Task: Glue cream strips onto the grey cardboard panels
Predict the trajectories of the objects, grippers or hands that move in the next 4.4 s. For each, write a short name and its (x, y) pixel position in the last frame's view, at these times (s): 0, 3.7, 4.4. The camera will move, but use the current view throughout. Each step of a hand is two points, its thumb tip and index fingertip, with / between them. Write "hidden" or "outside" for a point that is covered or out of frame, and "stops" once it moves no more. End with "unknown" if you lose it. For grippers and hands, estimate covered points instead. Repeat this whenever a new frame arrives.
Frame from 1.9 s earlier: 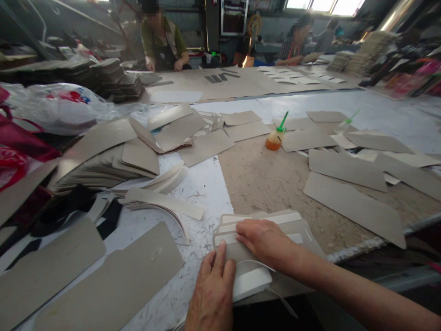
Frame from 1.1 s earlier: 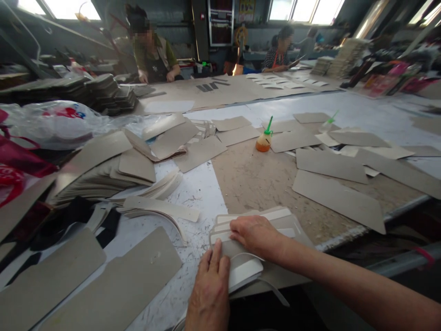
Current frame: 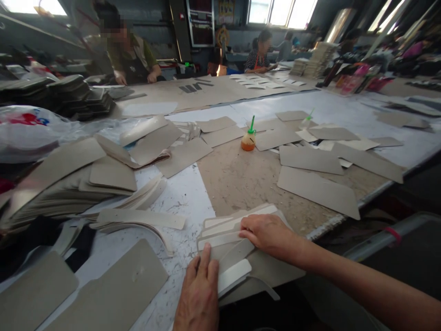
left hand: (200, 282)/(216, 268) (199, 283)/(223, 248) (200, 282)/(219, 249)
right hand: (240, 232)/(244, 235) (291, 241)/(295, 238) (289, 225)/(293, 229)

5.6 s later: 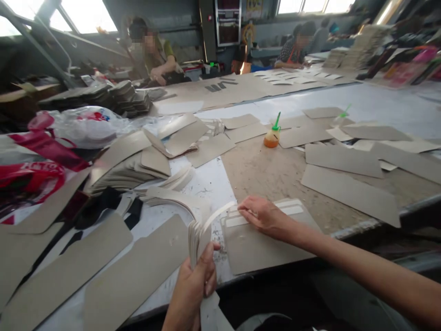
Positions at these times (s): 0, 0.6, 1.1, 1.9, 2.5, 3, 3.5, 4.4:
bundle of cream strips: (197, 257) (214, 263) (264, 289) (260, 286) (260, 287) (260, 285) (260, 283) hidden
wide cream strip: (215, 217) (220, 244) (309, 240) (268, 235) (265, 234) (265, 234) (266, 231) (269, 230)
left hand: (213, 241)/(218, 247) (227, 262)/(240, 267) (253, 306)/(261, 301) (241, 276)/(252, 253) (241, 275)/(251, 253) stops
right hand: (242, 212)/(238, 214) (215, 232)/(223, 241) (268, 206)/(275, 218) (247, 236)/(244, 232) (245, 235)/(243, 232) (245, 234)/(241, 230) (246, 234)/(243, 232) (307, 221)/(311, 223)

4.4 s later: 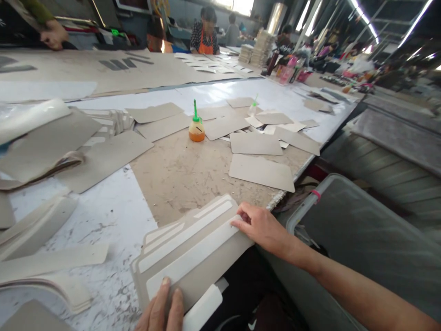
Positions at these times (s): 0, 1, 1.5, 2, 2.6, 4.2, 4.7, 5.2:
grey cardboard panel: (196, 257) (196, 257) (196, 257) (196, 257) (196, 253) (151, 184) (155, 183) (155, 183)
grey cardboard panel: (110, 158) (110, 158) (110, 158) (110, 158) (110, 158) (110, 158) (106, 160) (100, 157)
narrow cream strip: (189, 233) (189, 233) (189, 233) (189, 233) (188, 232) (141, 175) stops
wide cream strip: (198, 252) (197, 252) (199, 252) (198, 252) (196, 251) (146, 182) (152, 179) (152, 179)
right hand: (235, 221)/(239, 221) (231, 217)/(234, 215) (227, 208)/(226, 195) (227, 206)/(225, 195) (233, 223)/(233, 223) (163, 162)/(167, 163) (137, 153)/(149, 143) (139, 141)/(141, 142)

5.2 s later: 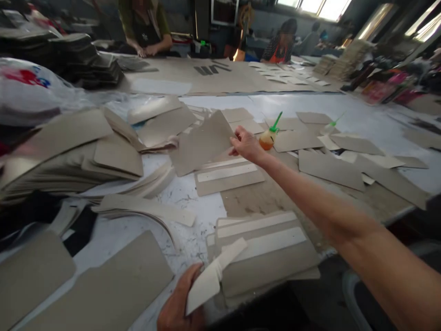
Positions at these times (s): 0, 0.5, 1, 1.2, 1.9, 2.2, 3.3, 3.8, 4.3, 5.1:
bundle of cream strips: hidden (203, 284) outside outside (226, 327) outside hidden hidden outside (236, 319)
grey cardboard panel: (202, 144) (244, 138) (273, 244) (271, 251) (251, 261) (233, 252) (260, 260) (249, 263) (257, 260) (257, 260)
narrow cream strip: hidden (232, 258) outside (276, 321) (244, 281) (250, 280) hidden hidden (269, 295) (316, 318)
right hand: (230, 139)/(230, 139) (275, 125)/(279, 130) (326, 234)/(331, 232) (317, 252)/(323, 253) (309, 276)/(300, 281) (291, 265)/(295, 269) (314, 242)/(307, 231) (268, 229)/(264, 231) (299, 317)/(284, 310) (276, 266)/(273, 277)

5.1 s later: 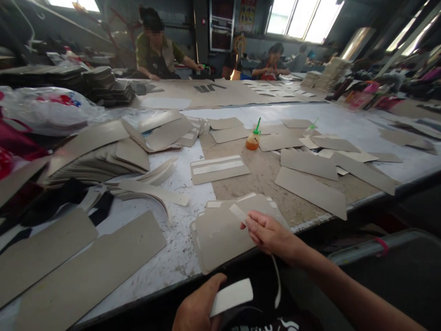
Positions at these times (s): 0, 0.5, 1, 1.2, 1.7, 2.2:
bundle of cream strips: (216, 260) (214, 254) (213, 253) (214, 253) (216, 248) (217, 244)
narrow cream strip: (269, 250) (235, 215) (232, 213) (231, 212) stops
right hand: (243, 219)/(243, 230) (207, 220)/(214, 221) (209, 218)/(215, 221) (209, 217)/(215, 220) (209, 218)/(214, 220) (215, 213)/(222, 213)

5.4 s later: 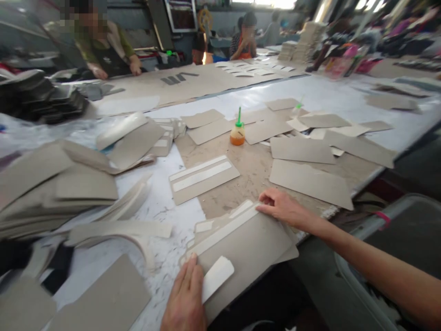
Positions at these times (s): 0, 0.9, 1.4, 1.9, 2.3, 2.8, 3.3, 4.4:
bundle of cream strips: (214, 280) (156, 322) (172, 320) outside outside outside outside outside
grey cardboard panel: (241, 257) (234, 260) (242, 269) (248, 257) (240, 268) stops
narrow cream strip: (226, 230) (217, 238) (225, 241) (229, 237) (225, 245) stops
wide cream strip: (121, 229) (121, 229) (121, 229) (121, 229) (125, 235) (118, 222) outside (229, 266)
left hand: (188, 294)/(205, 262) (167, 276)/(175, 272) (184, 278)/(183, 288) (163, 289)/(178, 286) (170, 329)/(190, 319) outside outside (203, 289)/(210, 308)
right hand: (258, 207)/(261, 205) (252, 206)/(261, 203) (257, 211)/(257, 214) (253, 213)/(251, 209) (153, 249)/(159, 243) (153, 233)/(148, 232) outside (228, 266)/(236, 263)

